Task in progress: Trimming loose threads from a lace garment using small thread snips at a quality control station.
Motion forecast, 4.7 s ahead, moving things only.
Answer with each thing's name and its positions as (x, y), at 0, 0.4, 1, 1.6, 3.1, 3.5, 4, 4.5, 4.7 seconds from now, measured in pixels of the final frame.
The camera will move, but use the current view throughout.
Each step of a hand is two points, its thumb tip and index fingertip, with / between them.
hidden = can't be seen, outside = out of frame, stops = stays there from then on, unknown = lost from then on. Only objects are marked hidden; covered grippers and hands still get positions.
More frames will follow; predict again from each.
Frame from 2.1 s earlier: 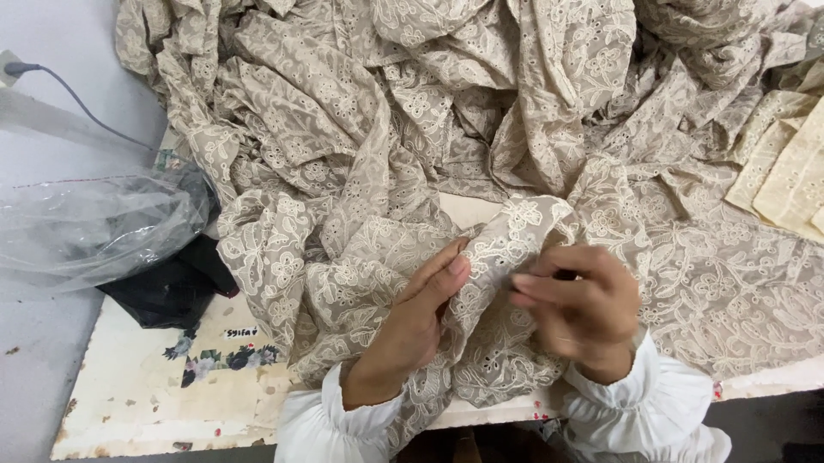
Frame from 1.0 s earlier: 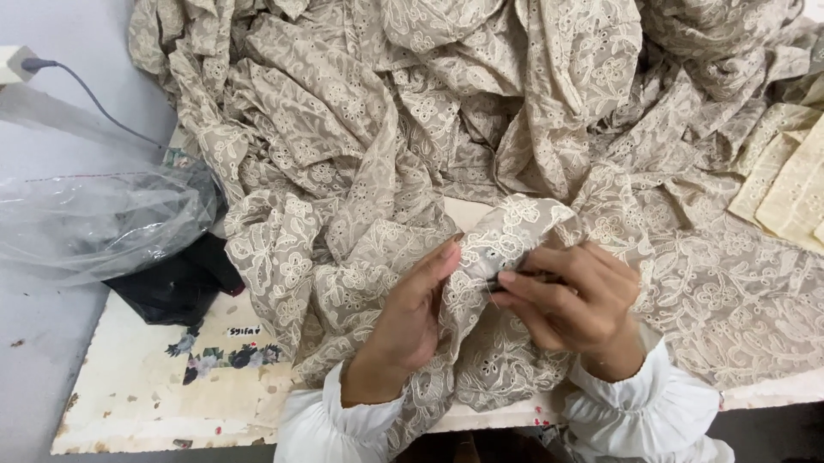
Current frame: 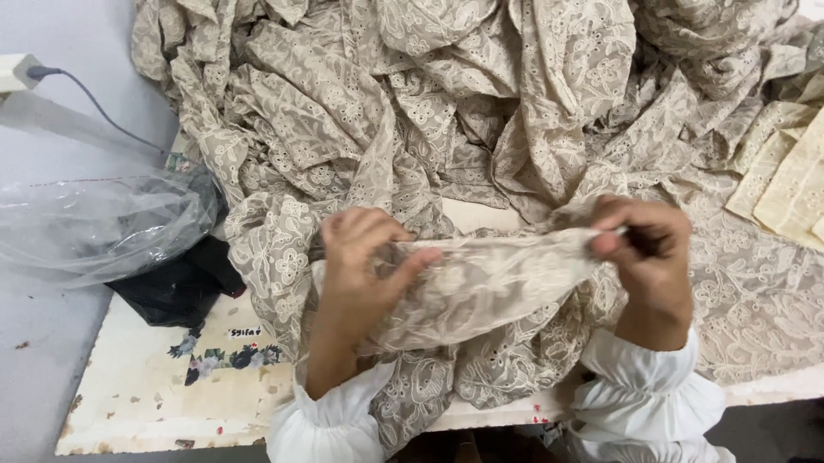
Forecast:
beige lace garment: (483, 302) (482, 320) (490, 312) (503, 328) (501, 323) (491, 327) (501, 324) (488, 328) (485, 327)
dark thread snips: (640, 238) (531, 278) (600, 228) (625, 273) (564, 267) (520, 258) (542, 267) (518, 297) (514, 301)
left hand: (437, 260)/(416, 252) (480, 277)/(467, 283) (480, 282)/(458, 279) (513, 299)/(505, 291) (494, 272)/(486, 277) (488, 270)/(481, 271) (493, 272)/(485, 263) (470, 249)/(475, 274) (475, 253)/(476, 279)
right hand: (596, 245)/(591, 244) (482, 293)/(478, 256) (543, 198)/(553, 197) (572, 282)/(584, 290) (539, 302)/(523, 250) (494, 270)/(502, 256) (500, 274)/(507, 248) (488, 269)/(492, 251) (493, 263)/(494, 261)

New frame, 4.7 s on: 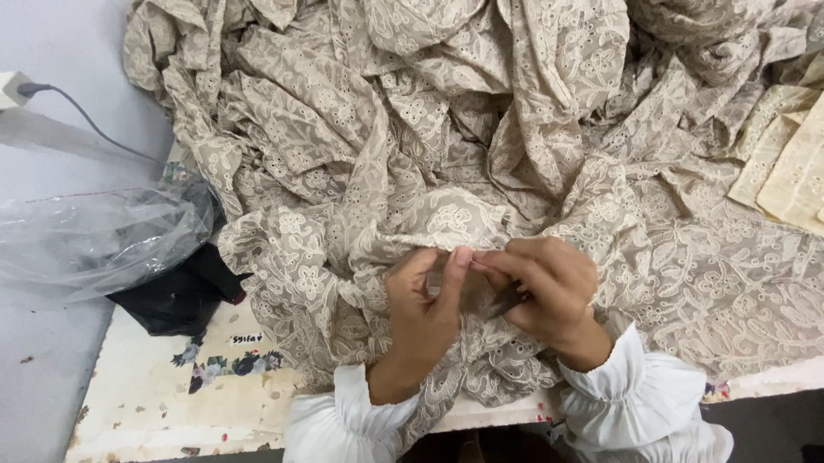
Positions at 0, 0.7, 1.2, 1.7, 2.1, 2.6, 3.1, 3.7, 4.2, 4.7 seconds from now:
beige lace garment: (479, 328) (476, 316) (475, 315) (470, 309) (479, 310) (470, 294) (459, 301) (443, 282) (445, 274) (439, 270)
dark thread snips: (507, 301) (527, 276) (530, 276) (524, 297) (527, 261) (562, 279) (507, 316) (528, 312) (547, 308) (522, 279)
left hand: (466, 254)/(469, 280) (459, 274)/(442, 311) (461, 275)/(437, 314) (464, 278)/(446, 311) (454, 270)/(431, 311) (380, 274)/(372, 240) (463, 266)/(466, 244) (468, 313)/(492, 302) (437, 304)/(442, 333) (438, 311)/(460, 322)
right hand: (485, 263)/(486, 261) (501, 294)/(509, 273) (501, 289)/(508, 287) (489, 312)/(511, 281) (513, 271)/(539, 246) (548, 248)/(537, 247) (487, 293)/(486, 275) (480, 303)/(489, 285) (505, 285)/(515, 302) (515, 289)/(529, 271)

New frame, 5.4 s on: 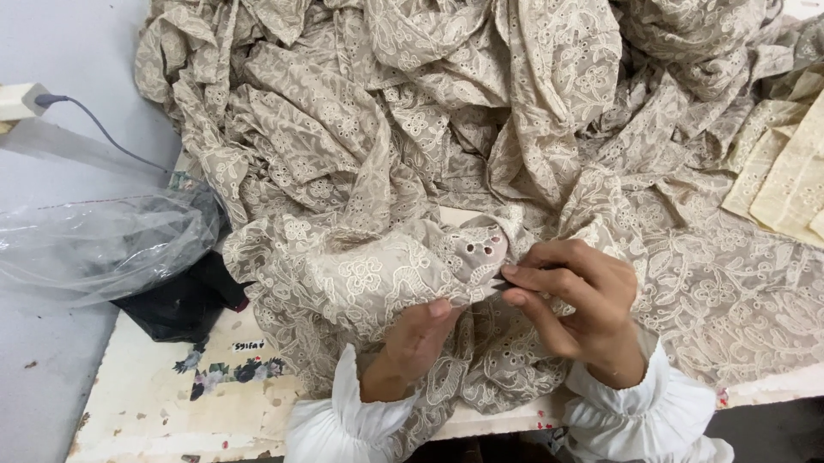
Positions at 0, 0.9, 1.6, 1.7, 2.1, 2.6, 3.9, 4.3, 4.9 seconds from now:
beige lace garment: (438, 277) (465, 297) (445, 339) (438, 321) (438, 344) (431, 356) (440, 349) stops
dark thread snips: (512, 283) (535, 307) (537, 349) (537, 355) (525, 395) (520, 419) (538, 374) (524, 385) (544, 428)
left hand: (448, 322)/(438, 307) (378, 256)/(428, 298) (413, 353)/(456, 367) (421, 359)/(446, 365) (442, 383)/(451, 384) (455, 399)/(465, 427) (430, 418)/(442, 417) (445, 395)/(478, 350) (464, 403)/(495, 364)
right hand: (503, 290)/(511, 276) (531, 269)/(524, 268) (529, 346)/(518, 333) (491, 354)/(489, 332) (489, 412)/(509, 407) (476, 381)/(478, 372) (505, 381)/(518, 375) (497, 390)/(504, 383) (513, 403)/(504, 393)

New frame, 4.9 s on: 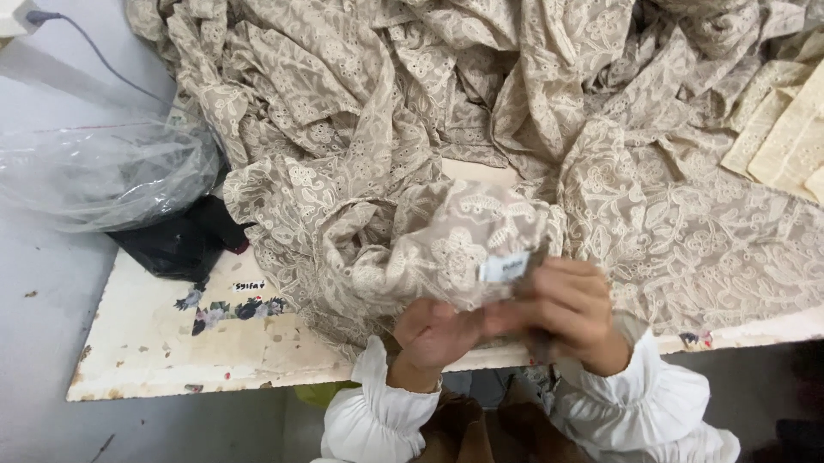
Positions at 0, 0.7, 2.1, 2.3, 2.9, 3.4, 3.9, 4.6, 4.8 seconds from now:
beige lace garment: (444, 264) (437, 249) (444, 256) (450, 230) (477, 237) (455, 265) (478, 256) (523, 264) (548, 182)
dark thread snips: (538, 341) (572, 275) (567, 274) (576, 287) hidden hidden (651, 311) (792, 310) (790, 187)
left hand: (463, 318)/(496, 277) (489, 294)/(455, 330) (375, 283)/(375, 316) (341, 234)/(327, 194) (295, 222)/(294, 226) (506, 314)/(522, 308) (510, 277)/(505, 260) (407, 223)/(422, 224) (343, 62)/(347, 65)
right hand: (510, 320)/(501, 311) (546, 297)/(555, 261) (533, 271)/(527, 258) (543, 292)/(544, 265) (612, 242)/(625, 244) (542, 288)/(561, 286) (645, 290)/(628, 310) (805, 248)/outside outside

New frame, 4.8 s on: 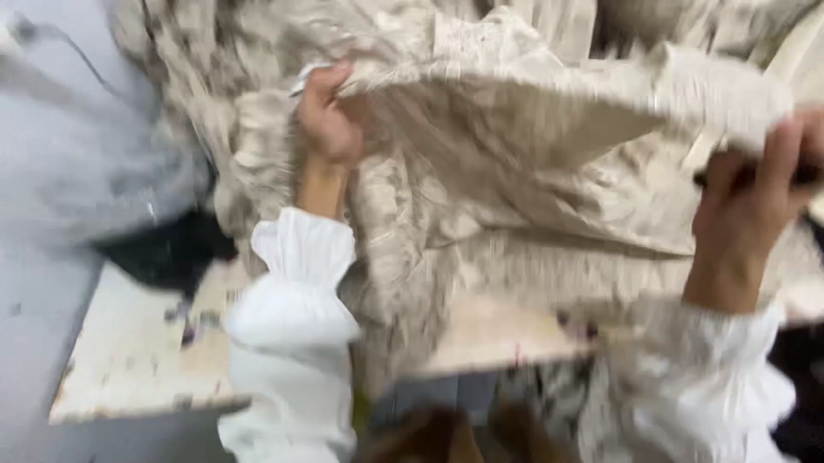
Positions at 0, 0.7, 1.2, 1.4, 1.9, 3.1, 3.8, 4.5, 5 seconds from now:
beige lace garment: (528, 180) (491, 216) (497, 242) (500, 232) (497, 232) (488, 223) (496, 204) (484, 220) (496, 224)
dark thread snips: (734, 177) (514, 236) (590, 206) (603, 196) (557, 186) (528, 171) (657, 134) (639, 174) (622, 192)
left hand: (338, 72)/(341, 76) (470, 296)/(496, 303) (451, 219)/(443, 182) (441, 206)/(440, 196) (447, 171)/(453, 179) (472, 170)/(477, 176) (399, 174)/(414, 147) (429, 159)/(438, 160) (417, 153)/(424, 153)
right hand: (788, 123)/(786, 158) (478, 241)/(491, 204) (557, 197)/(556, 198) (573, 181)/(569, 191) (523, 190)/(514, 184) (516, 175)/(504, 169) (625, 131)/(619, 121) (600, 178)/(589, 158) (584, 196)/(581, 196)

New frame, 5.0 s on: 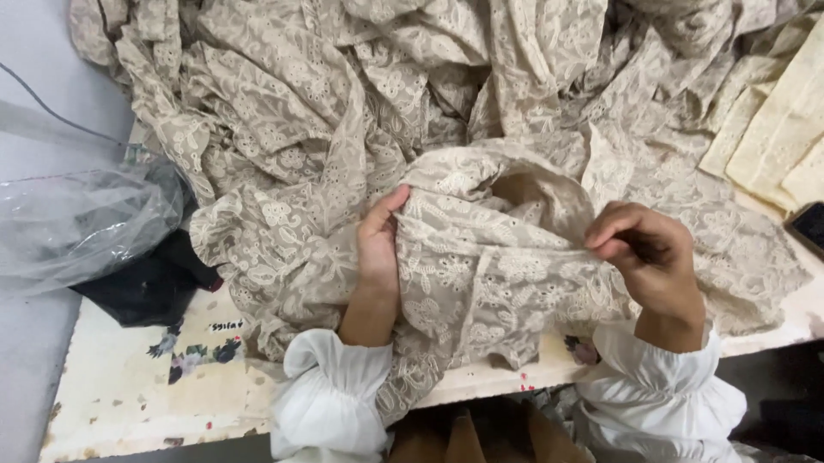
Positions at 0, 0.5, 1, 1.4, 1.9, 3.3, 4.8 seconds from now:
beige lace garment: (496, 270) (445, 269) (466, 265) (463, 243) (437, 236) (472, 259) (478, 280)
dark thread snips: (642, 244) (712, 192) (668, 189) (645, 224) (633, 174) (548, 189) (540, 207)
left hand: (405, 190)/(413, 189) (311, 257)/(310, 242) (298, 211)/(291, 188) (255, 168)/(279, 143) (270, 152)/(247, 148) (400, 188)/(382, 165) (446, 206)/(449, 229)
right hand: (597, 245)/(593, 245) (673, 157)/(678, 150) (639, 176)/(638, 163) (596, 219)/(589, 187) (595, 161)/(584, 168) (498, 214)/(499, 176) (481, 231)/(480, 227)

